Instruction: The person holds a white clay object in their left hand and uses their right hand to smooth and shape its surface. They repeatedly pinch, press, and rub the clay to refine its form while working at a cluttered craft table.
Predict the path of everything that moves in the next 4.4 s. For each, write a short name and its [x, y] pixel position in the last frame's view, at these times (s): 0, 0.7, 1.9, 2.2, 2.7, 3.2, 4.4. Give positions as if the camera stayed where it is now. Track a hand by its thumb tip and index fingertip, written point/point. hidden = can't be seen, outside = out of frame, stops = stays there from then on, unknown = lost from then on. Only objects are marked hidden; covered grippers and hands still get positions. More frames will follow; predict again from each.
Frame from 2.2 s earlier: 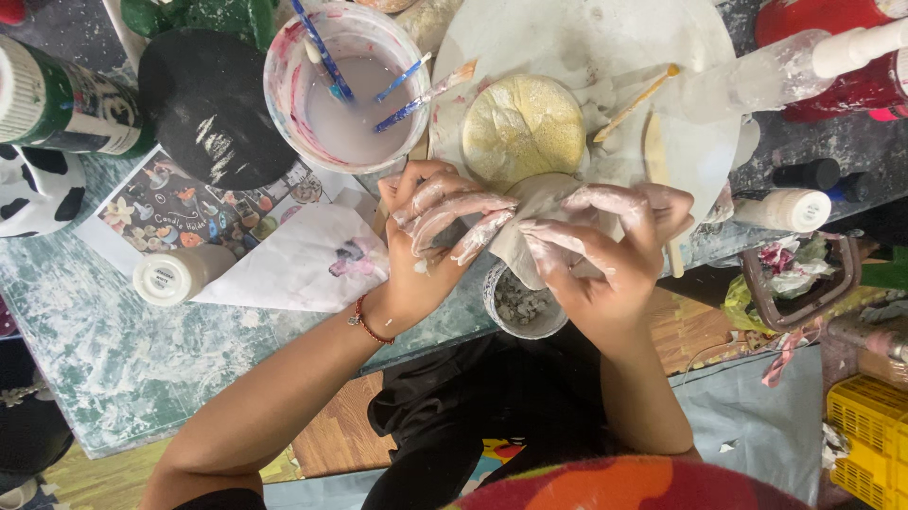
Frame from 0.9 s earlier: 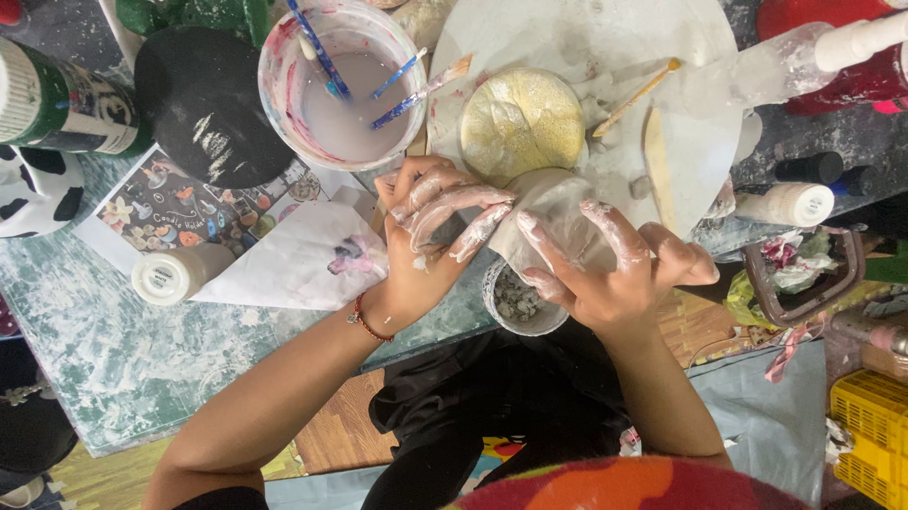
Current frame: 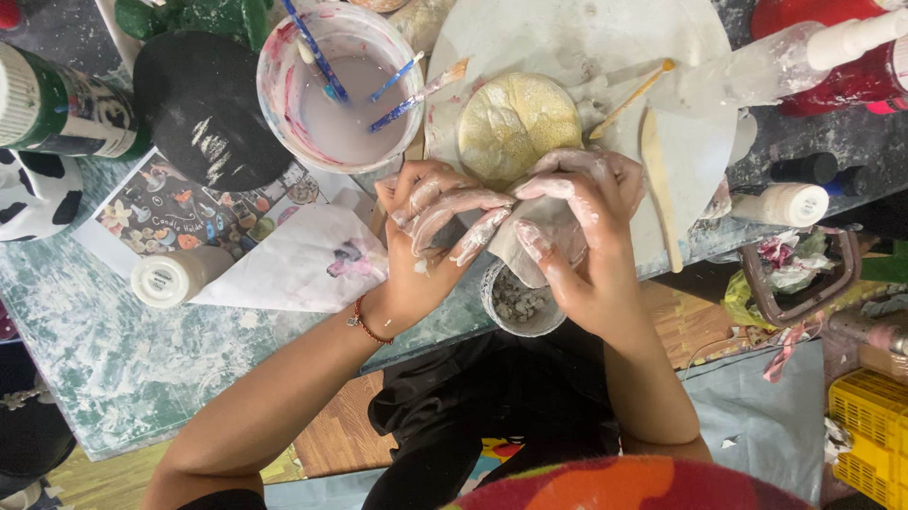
left hand: [502, 223]/[503, 200] [503, 222]/[502, 199] [493, 275]/[505, 254] [502, 300]/[521, 276] [510, 276]/[514, 252] [503, 242]/[497, 226] [496, 212]/[496, 205]
right hand: [520, 231]/[524, 192] [528, 232]/[524, 192] [517, 284]/[539, 274] [527, 297]/[539, 303] [619, 246]/[628, 246] [585, 275]/[592, 275] [574, 302]/[592, 301]

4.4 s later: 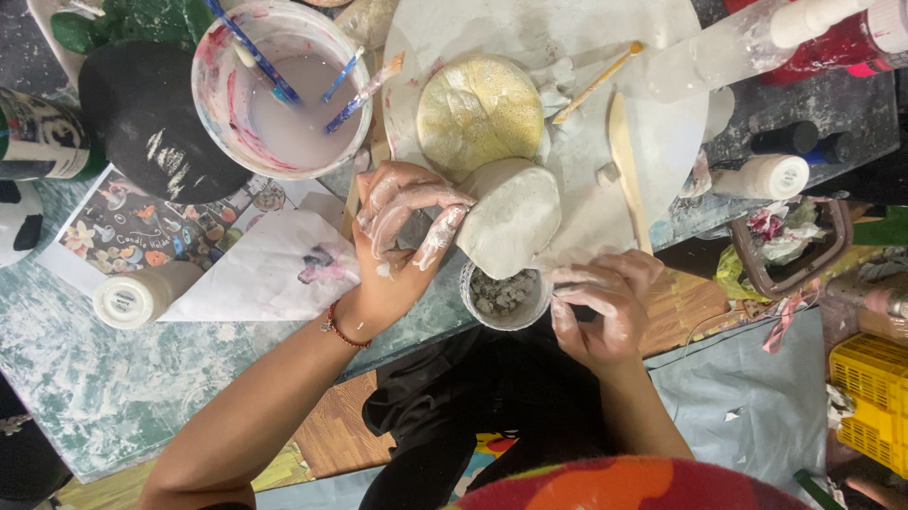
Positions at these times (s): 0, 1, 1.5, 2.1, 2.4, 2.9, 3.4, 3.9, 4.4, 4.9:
clear spray bottle: [732, 48] [732, 48] [732, 48] [732, 48] [732, 48] [743, 16] [664, 292] [535, 325] [551, 327] [582, 293]
left hand: [462, 207]/[461, 201] [477, 231]/[476, 211] [480, 228]/[479, 211] [477, 232]/[479, 214] [476, 226]/[476, 213] [475, 222]/[474, 212] [465, 217]/[457, 204] [470, 221]/[458, 204] stops
right hand: [553, 293]/[571, 291] [489, 276]/[502, 268] [505, 281]/[505, 268] [599, 201]/[614, 197] [591, 200]/[599, 182] [700, 68]/[822, 0] [652, 320]/[766, 163] [505, 319]/[520, 292] [518, 313]/[536, 296] [546, 279]/[586, 258]

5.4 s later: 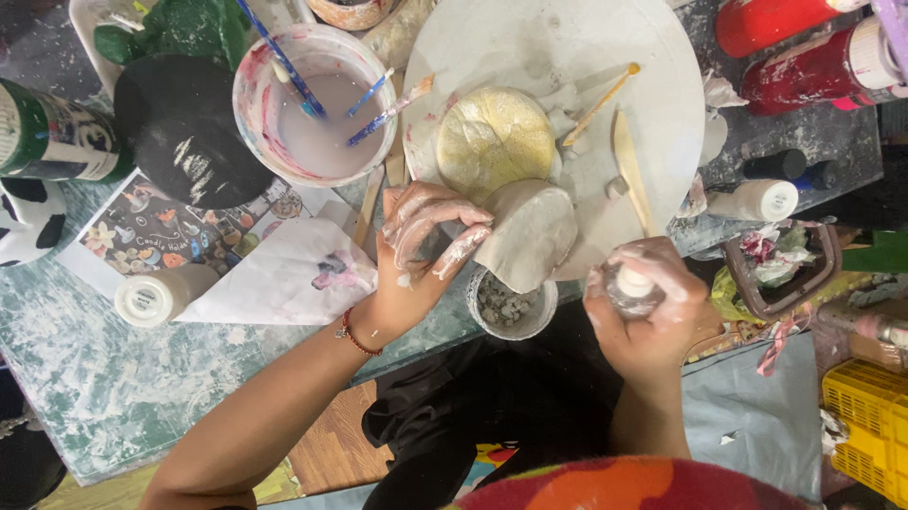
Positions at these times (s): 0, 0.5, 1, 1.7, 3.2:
clear spray bottle: [633, 286] [643, 276] [752, 91] [729, 93] [729, 93]
right hand: [591, 272]/[642, 252] [603, 261]/[658, 245] [692, 110]/[750, 73] [585, 222]/[591, 213] [523, 311]/[519, 280]

